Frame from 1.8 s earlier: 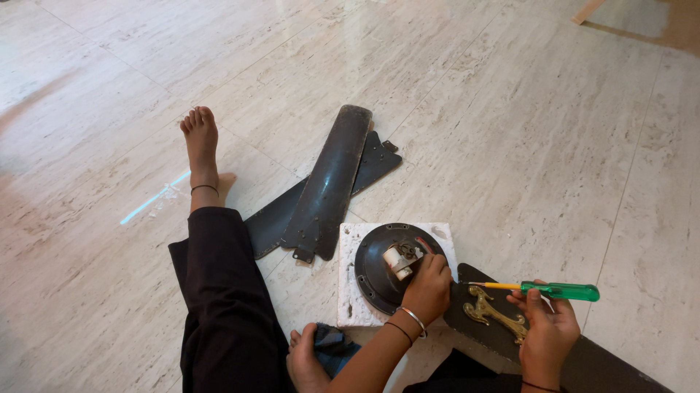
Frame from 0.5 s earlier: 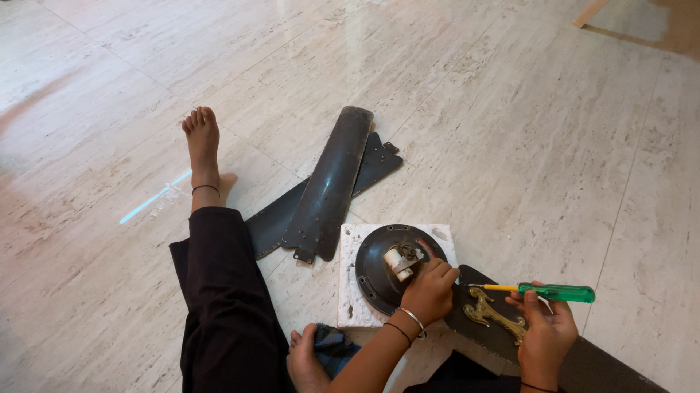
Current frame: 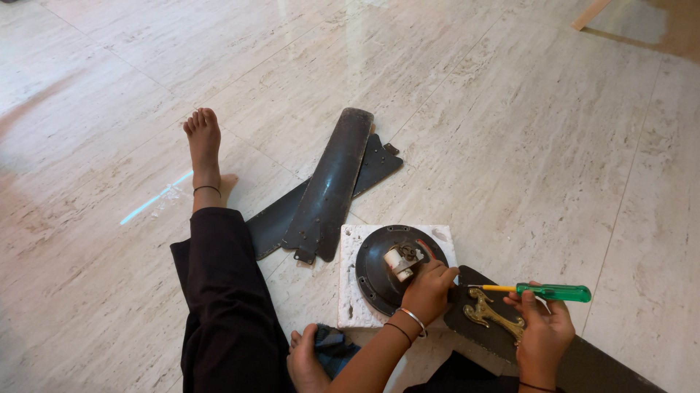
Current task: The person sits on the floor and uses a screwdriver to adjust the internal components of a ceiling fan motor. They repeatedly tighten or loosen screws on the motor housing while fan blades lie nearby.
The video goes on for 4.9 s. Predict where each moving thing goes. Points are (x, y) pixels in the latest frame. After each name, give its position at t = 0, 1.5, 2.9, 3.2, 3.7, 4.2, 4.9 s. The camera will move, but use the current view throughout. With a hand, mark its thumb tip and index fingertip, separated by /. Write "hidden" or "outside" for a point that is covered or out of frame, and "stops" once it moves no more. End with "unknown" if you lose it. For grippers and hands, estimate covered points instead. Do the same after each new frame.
left hand: (449, 286)/(457, 273) (448, 285)/(455, 275) (445, 282)/(458, 266) (447, 289)/(450, 288) (441, 283)/(453, 266) (444, 285)/(450, 278) (444, 289)/(448, 283)

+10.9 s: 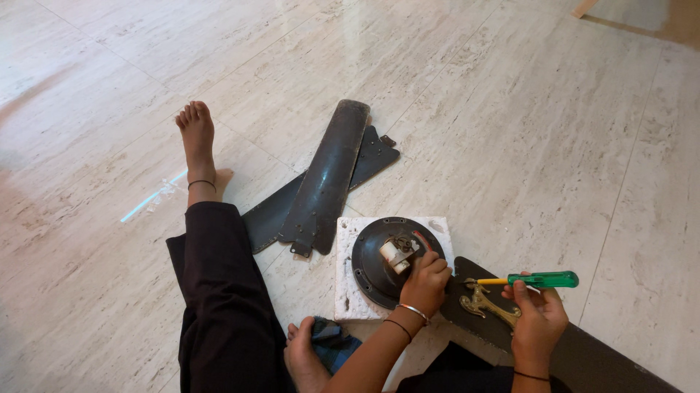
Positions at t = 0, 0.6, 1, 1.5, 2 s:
left hand: (442, 279)/(450, 273) (432, 270)/(438, 259) (433, 270)/(438, 268) (444, 277)/(448, 277) (442, 279)/(446, 276)

